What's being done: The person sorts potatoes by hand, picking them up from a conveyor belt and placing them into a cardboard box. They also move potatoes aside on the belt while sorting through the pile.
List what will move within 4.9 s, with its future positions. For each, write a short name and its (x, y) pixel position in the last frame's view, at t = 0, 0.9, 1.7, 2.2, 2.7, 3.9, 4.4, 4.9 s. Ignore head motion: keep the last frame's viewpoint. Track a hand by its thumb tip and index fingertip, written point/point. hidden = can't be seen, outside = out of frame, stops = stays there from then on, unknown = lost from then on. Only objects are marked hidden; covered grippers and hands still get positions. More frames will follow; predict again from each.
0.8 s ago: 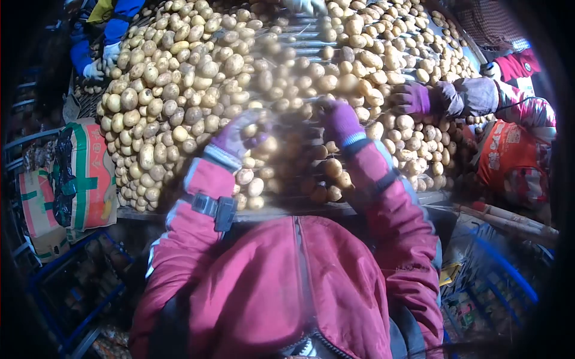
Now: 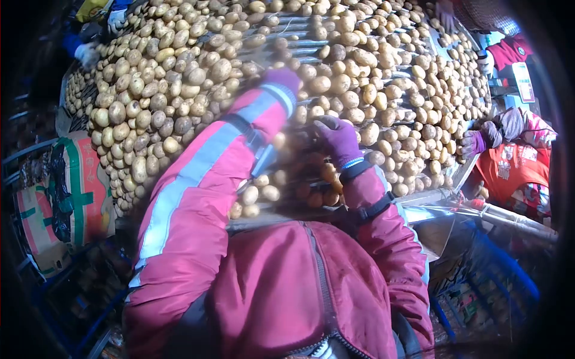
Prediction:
handful of small potatoes: hidden (199, 129) hidden hidden (231, 126) (311, 210) hidden hidden
handful of small potatoes: hidden hidden (319, 141) (313, 140) (331, 116) (335, 215) hidden hidden
left hand: (294, 92)/(290, 87) (192, 109)/(207, 106) (225, 97)/(224, 91) (248, 95)/(239, 86) (240, 106)/(250, 98) (325, 196)/(331, 194) (439, 271)/(451, 265) (393, 189)/(389, 180)
right hand: (317, 125)/(316, 119) (271, 77)/(273, 76) (326, 121)/(312, 114) (315, 128)/(309, 126) (329, 127)/(328, 119) (338, 229)/(340, 214) (431, 294)/(430, 285) (418, 280)/(416, 269)

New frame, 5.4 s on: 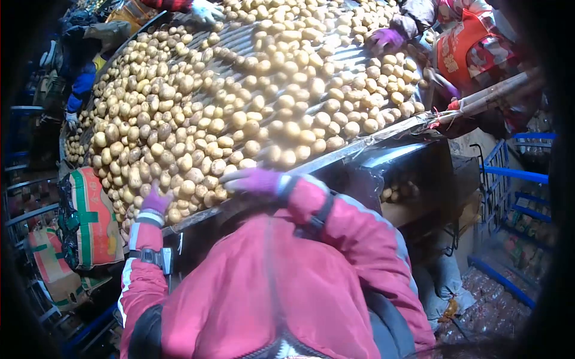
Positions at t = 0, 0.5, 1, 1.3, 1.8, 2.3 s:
left hand: (171, 195)/(158, 179) (203, 162)/(191, 152) (216, 137)/(215, 128) (178, 153)/(167, 144) (190, 173)/(182, 162) (245, 123)/(240, 112)
right hand: (236, 198)/(221, 189) (211, 186)/(204, 182) (299, 95)/(297, 89) (245, 123)/(238, 107) (265, 96)/(267, 89) (320, 98)/(312, 85)

